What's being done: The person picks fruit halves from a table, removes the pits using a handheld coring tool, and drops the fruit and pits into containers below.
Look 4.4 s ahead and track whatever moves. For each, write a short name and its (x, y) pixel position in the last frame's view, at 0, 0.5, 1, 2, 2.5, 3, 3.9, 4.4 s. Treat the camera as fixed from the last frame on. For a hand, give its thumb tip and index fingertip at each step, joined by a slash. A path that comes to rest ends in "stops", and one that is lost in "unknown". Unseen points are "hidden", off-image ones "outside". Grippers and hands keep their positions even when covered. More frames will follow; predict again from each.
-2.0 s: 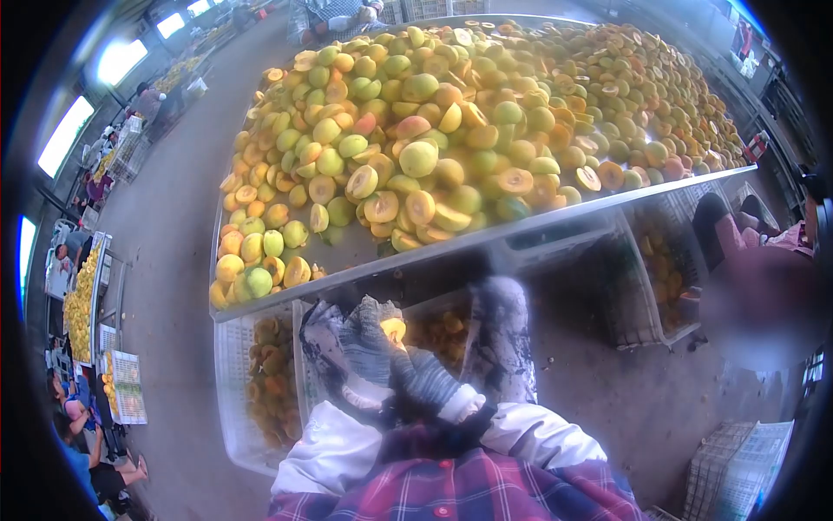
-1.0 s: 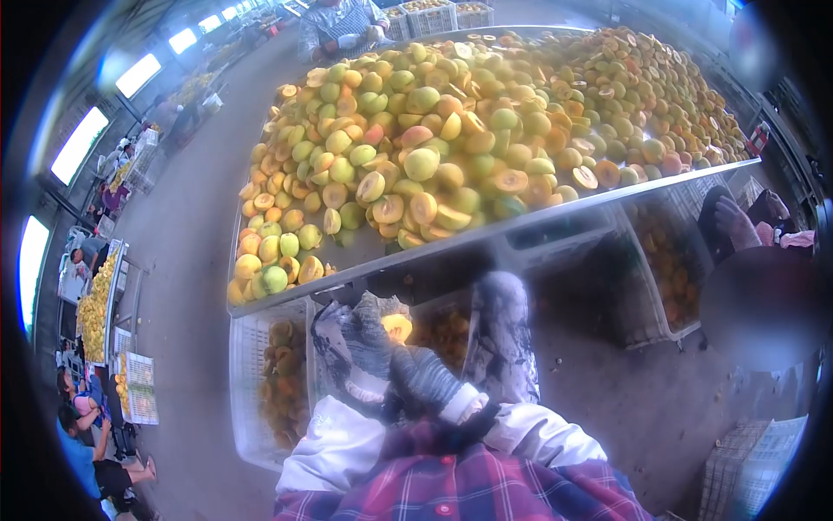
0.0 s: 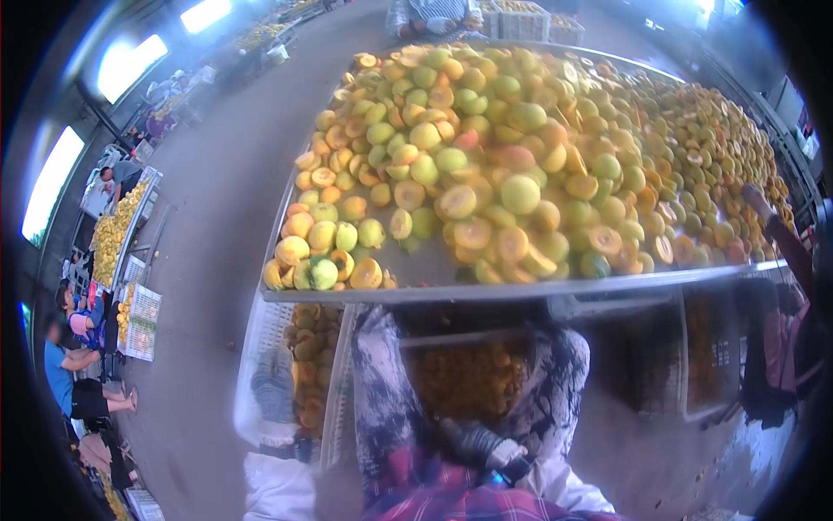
handheld coring tool: (436, 423) (449, 405) (469, 392) (454, 375) (442, 376) (446, 409) (463, 393) (473, 375)
yellow-green peach half: (401, 224) (410, 232) (417, 311) (442, 360) (449, 369) (453, 409) hidden hidden
yellow-green peach half: (371, 233) (371, 233) (371, 233) (371, 233) (371, 233) (371, 233) (380, 234) (408, 300)
left hand: (279, 348)/(279, 341) (412, 238)/(407, 210) (399, 283)/(425, 287) (420, 348)/(422, 340) (445, 333)/(438, 324) (453, 372)/(466, 389) (373, 235)/(383, 210) (392, 280)/(413, 260)
right hand: (433, 422)/(424, 417) (444, 402)/(441, 399) (467, 393)/(460, 389) (455, 385)/(452, 392) (465, 386)/(442, 389) (460, 409)/(445, 422) (447, 391)/(444, 390) (470, 383)/(465, 373)

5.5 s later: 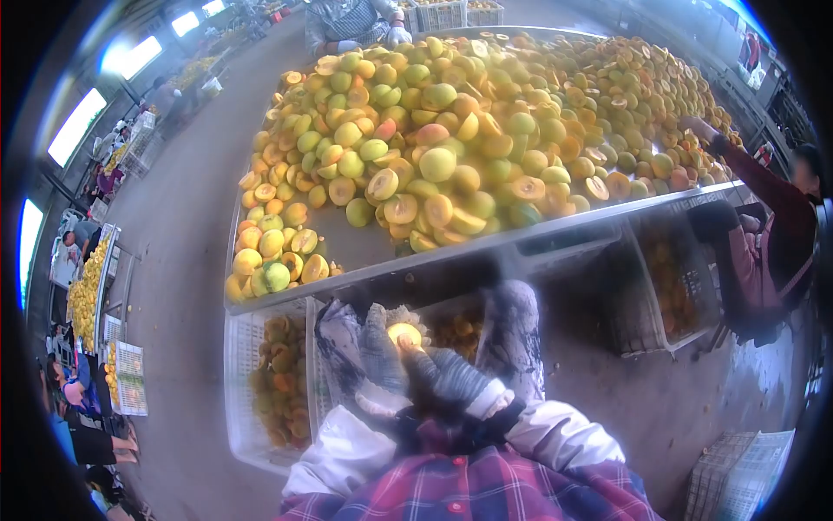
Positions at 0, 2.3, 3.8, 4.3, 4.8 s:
yellow peach half: (381, 185) (363, 291) (405, 337) (402, 340) (408, 337)
left hand: (377, 308)/(399, 313) (328, 264)/(362, 263) (391, 318)/(403, 318) (386, 305)/(397, 314) (394, 307)/(400, 310)
right hand: (410, 358)/(406, 355) (424, 351)/(403, 352) (415, 368)/(411, 349) (404, 359)/(394, 367) (402, 363)/(403, 363)

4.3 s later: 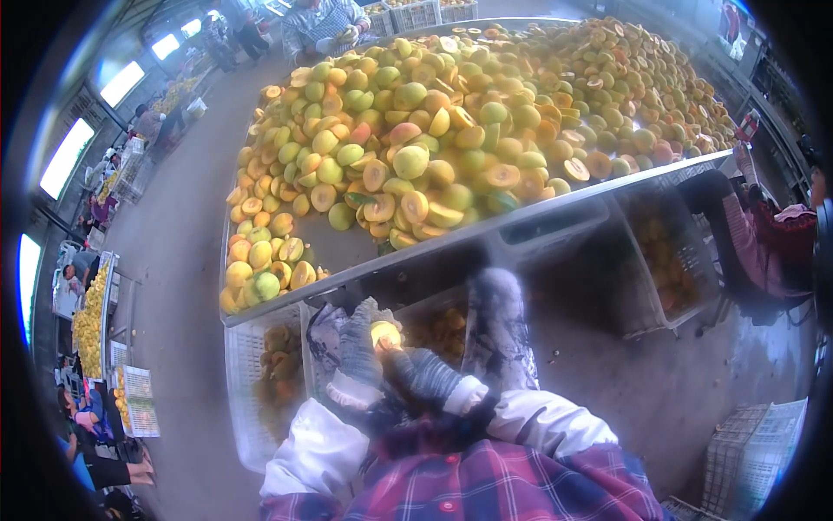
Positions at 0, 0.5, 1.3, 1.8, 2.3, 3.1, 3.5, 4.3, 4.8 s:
handheld coring tool: (388, 346) (398, 344) (399, 366) (396, 380) (388, 399) (421, 372) (433, 362) (377, 327) (399, 344)
yellow peach half: (385, 336) (389, 334) (398, 352) (392, 367) (321, 383) hidden hidden hidden hidden
yellow peach half: (379, 208) (379, 208) (379, 208) (379, 208) (379, 208) (382, 204) (367, 213) (365, 320) (389, 335)
left hand: (365, 302)/(377, 310) (372, 303)/(380, 306) (390, 328)/(399, 336) (388, 351)/(397, 352) (303, 363)/(320, 365) (389, 208)/(371, 193) (373, 209)/(365, 199) (339, 301)/(348, 293) (370, 316)/(359, 308)
right hand: (391, 356)/(384, 364) (392, 360)/(394, 360) (398, 368)/(388, 384) (410, 382)/(382, 394) (390, 410)/(387, 402) (427, 373)/(427, 363) (433, 369)/(434, 359) (379, 350)/(372, 334) (398, 353)/(398, 349)

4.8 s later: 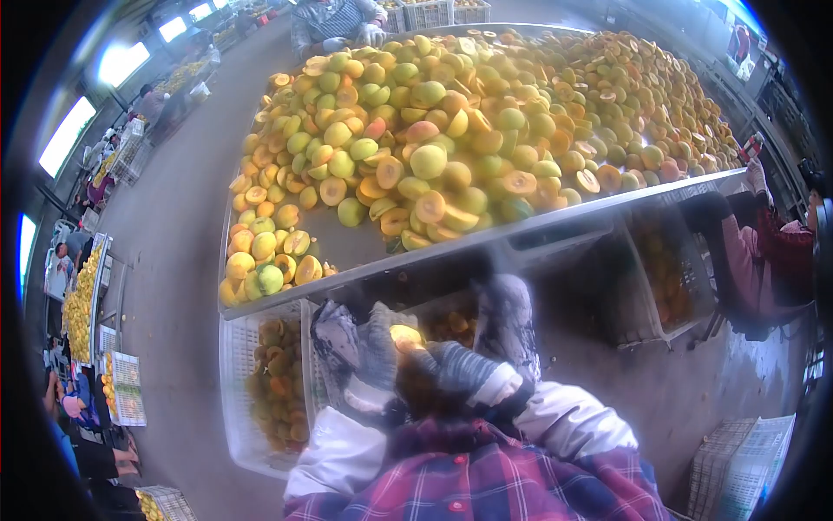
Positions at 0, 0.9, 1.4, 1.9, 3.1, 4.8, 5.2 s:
handheld coring tool: (413, 346) (400, 352) (390, 360) (416, 385) (443, 384) (399, 350) (404, 341)
yellow peach half: (405, 337) (399, 343) (391, 358) hidden hidden hidden hidden
green-skinned peach half: (351, 212) (351, 212) (351, 212) (351, 212) (314, 350) (393, 340) (400, 331)
left hand: (386, 318)/(374, 309) (371, 306)/(400, 320) (356, 341)/(382, 324) (239, 332)/(235, 333) (287, 344)/(292, 330) (368, 310)/(392, 318) (378, 308)/(401, 315)
right hand: (413, 356)/(409, 352) (403, 374)/(396, 358) (402, 359)/(381, 371) (415, 391)/(415, 393) (452, 395)/(436, 384) (411, 352)/(396, 353) (407, 359)/(398, 357)

